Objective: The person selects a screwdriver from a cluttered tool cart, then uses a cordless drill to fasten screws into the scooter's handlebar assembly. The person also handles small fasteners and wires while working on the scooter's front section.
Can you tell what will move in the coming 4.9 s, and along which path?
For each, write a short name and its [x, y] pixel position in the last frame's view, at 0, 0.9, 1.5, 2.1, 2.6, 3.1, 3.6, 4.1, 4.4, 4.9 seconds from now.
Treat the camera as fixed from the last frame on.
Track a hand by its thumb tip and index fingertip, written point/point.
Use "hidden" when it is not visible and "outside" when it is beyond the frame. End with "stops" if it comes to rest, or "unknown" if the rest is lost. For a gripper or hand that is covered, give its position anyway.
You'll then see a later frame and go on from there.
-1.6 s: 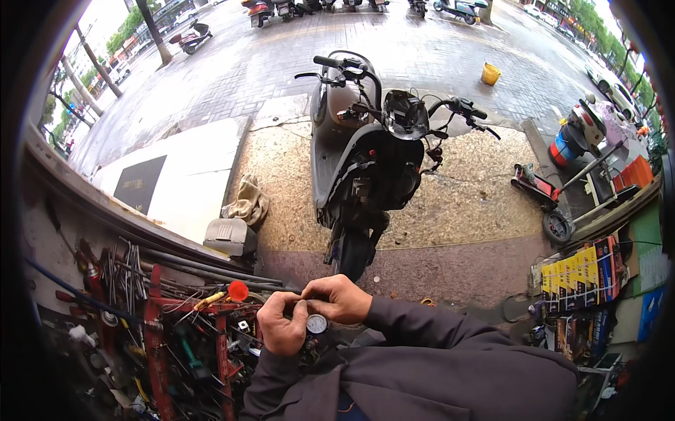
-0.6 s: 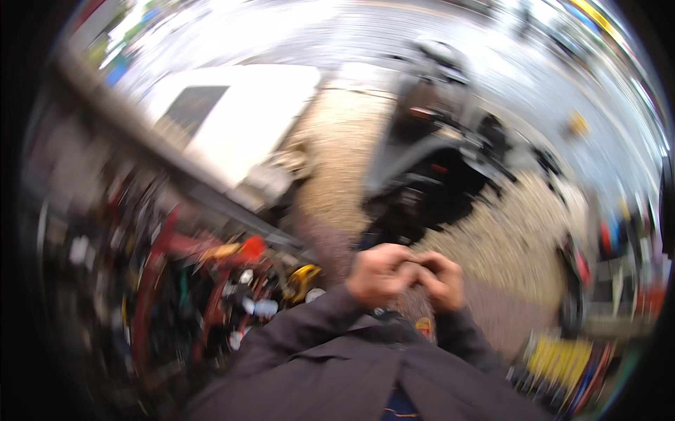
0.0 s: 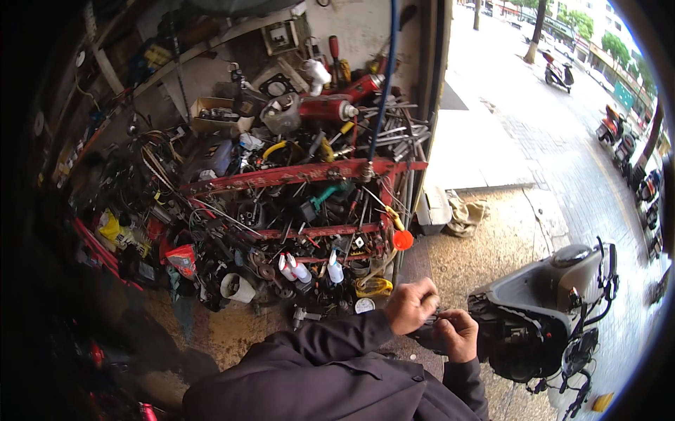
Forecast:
yellow-handled pry tool: [327, 151] [325, 146] [302, 142] [277, 144] stops
silver tubular socket wrench: hidden hidden [335, 154] [335, 154] [338, 117] [339, 132] [342, 131] [346, 136] stops
curved copper-brown hose: hidden hidden [323, 143] [323, 143] [323, 143] [300, 153] stops
left hand: [434, 296]/[433, 297] [294, 175]/[289, 167] [288, 152]/[287, 140] [265, 161]/[258, 151] [263, 161]/[253, 151] stops
right hand: [441, 321]/[440, 316] [331, 168]/[335, 149] [292, 177]/[298, 154] [296, 178]/[291, 169] [345, 138]/[334, 125] [346, 159]/[333, 149] [361, 142]/[359, 141] [337, 152]/[339, 150] [361, 161]/[360, 162] [352, 147]/[350, 148]

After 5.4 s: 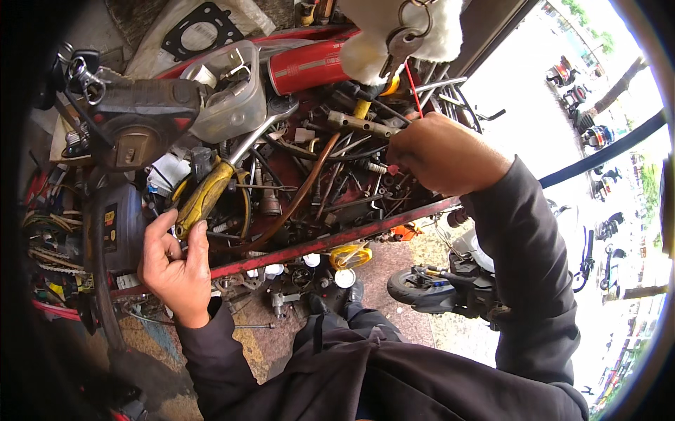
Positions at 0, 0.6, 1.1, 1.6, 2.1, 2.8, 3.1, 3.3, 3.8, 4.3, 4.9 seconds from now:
small silver bolt: hidden hidden [176, 227] [175, 232] [237, 264] [341, 302] [381, 311] [388, 311] hidden hidden [249, 264]
small dark hex key: hidden hidden hidden [403, 180] [331, 301] [371, 309] [392, 309] [397, 307] [383, 298] [354, 307] hidden
left hand: [196, 224]/[174, 213] [185, 225]/[172, 214] [183, 225]/[171, 214] [160, 242]/[159, 217] [311, 295]/[304, 250] [361, 314]/[366, 288] [375, 311]/[377, 312] [382, 310]/[386, 311] [379, 304]/[379, 305] [349, 310]/[346, 311] [254, 269]/[244, 272]
right hand: [409, 162]/[399, 163] [399, 165]/[382, 163] [388, 188]/[392, 188] [396, 179]/[393, 177] [343, 304]/[343, 299] [372, 315]/[375, 307] [388, 313]/[394, 307] [392, 314]/[401, 306] [381, 306]/[399, 295] [354, 318]/[367, 306] [384, 216]/[380, 215]

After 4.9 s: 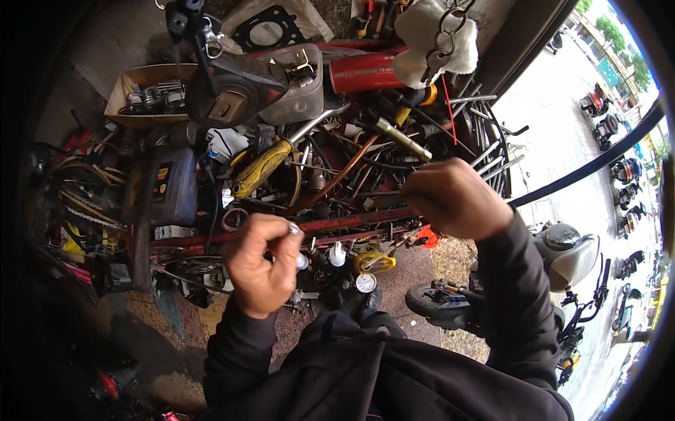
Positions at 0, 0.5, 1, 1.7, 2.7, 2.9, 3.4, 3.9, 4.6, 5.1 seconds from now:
small silver bolt: [293, 227] [262, 204] [259, 201] [251, 200] hidden hidden hidden hidden hidden hidden
curved copper-brown hose: [342, 176] [305, 146] [326, 143] stops
thin dark hex key: hidden hidden hidden hidden [392, 254] [395, 252] [425, 263] [430, 266] [443, 277] [453, 279]
left hand: [296, 232]/[287, 233] [264, 209]/[260, 203] [265, 206]/[259, 197] [258, 205]/[253, 194] [371, 266]/[378, 258] [385, 265]/[388, 249] [410, 181]/[425, 166] [426, 174]/[436, 164] [429, 154]/[427, 156] [431, 151]/[432, 153]
right hand: [415, 203]/[412, 202] [381, 163]/[371, 156] [354, 198]/[358, 191] [463, 169]/[451, 165] [391, 258]/[393, 251] [394, 254]/[399, 243] [423, 259]/[428, 247] [428, 267]/[432, 256] [450, 271]/[454, 262] [457, 277]/[460, 271]

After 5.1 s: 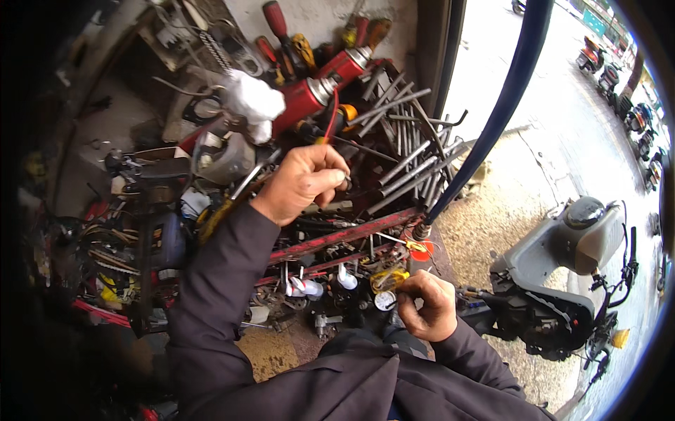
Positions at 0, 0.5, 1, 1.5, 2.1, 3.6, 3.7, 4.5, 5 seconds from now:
thin dark hex key: [395, 298] [379, 294] [385, 307] [377, 304] [386, 305] [391, 275] [390, 277] [363, 299] [370, 307]
left hand: [344, 176]/[347, 178] [310, 206]/[312, 201] [346, 205]/[344, 201] [347, 183]/[346, 184] [360, 177]/[359, 178] [347, 251]/[348, 251] [354, 270]/[357, 268] [346, 284]/[354, 279] [361, 298]/[366, 309]
right hand: [403, 295]/[401, 290] [386, 298]/[386, 293] [391, 301]/[389, 297] [388, 296]/[386, 292] [397, 298]/[395, 292] [405, 270]/[403, 274] [401, 270]/[398, 274] [370, 294]/[370, 296] [376, 295]/[374, 293]

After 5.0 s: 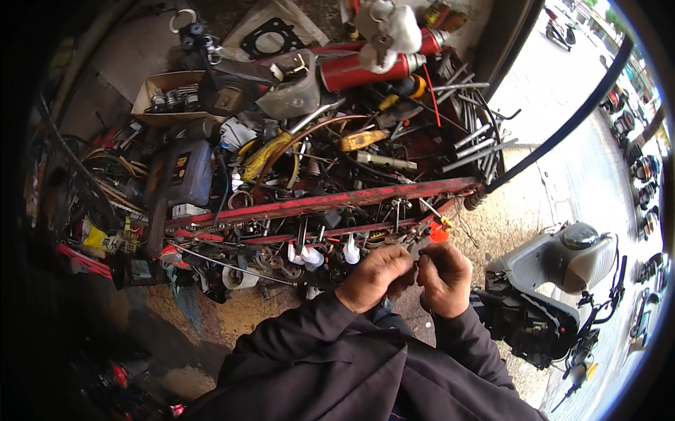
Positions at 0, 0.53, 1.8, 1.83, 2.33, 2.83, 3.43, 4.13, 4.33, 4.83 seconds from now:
small silver bolt: hidden hidden [367, 253] [361, 251] [242, 182] [240, 181] [244, 182] [244, 188] stops
thin dark hex key: [415, 269] [386, 267] hidden hidden hidden hidden hidden hidden hidden hidden
yellow and black screwdriver: [387, 102] [387, 102] [387, 102] [387, 102] [387, 102] [387, 102] [400, 104] [399, 109] stops
left hand: [408, 258]/[411, 271] [388, 249]/[393, 254] [359, 261]/[359, 271] [354, 259]/[355, 268] [238, 188]/[244, 198] [235, 186]/[243, 193] [240, 186]/[247, 194] [239, 192]/[246, 197] stops
right hand: [422, 258]/[421, 255] [394, 268]/[394, 261] [391, 203]/[393, 197] [378, 190]/[378, 177] [387, 180]/[386, 168] [364, 189]/[367, 172] [354, 136]/[353, 124] [351, 146]/[365, 125] [336, 177]/[346, 144] [334, 187]/[347, 146]

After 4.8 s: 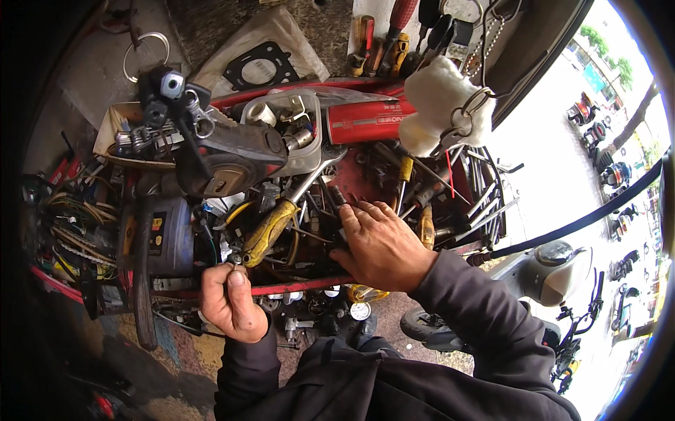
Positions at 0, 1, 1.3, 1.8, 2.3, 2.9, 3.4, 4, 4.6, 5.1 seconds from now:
small silver bolt: [236, 267] [243, 260] [242, 258] [233, 257] [395, 341] [509, 367] [518, 380] [516, 388] [530, 407] [534, 413]
small dark nut: hidden hidden hidden [437, 241] [482, 313] [490, 391] hidden hidden hidden hidden
left hand: [233, 274]/[239, 273] [238, 267]/[245, 270] [237, 266]/[245, 270] [227, 265]/[235, 266] [368, 339]/[377, 344] [499, 372]/[505, 378] [511, 379]/[513, 388] [512, 388]/[513, 391] [526, 406]/[527, 407] [535, 411]/[533, 413]
right hand: [337, 254]/[349, 207] [384, 168]/[386, 169] [383, 165]/[382, 159] [445, 242]/[438, 234] [489, 314]/[486, 304] [504, 390]/[510, 389] [503, 399]/[510, 395] [513, 407]/[517, 406] [532, 409]/[536, 408] [533, 415]/[537, 414]

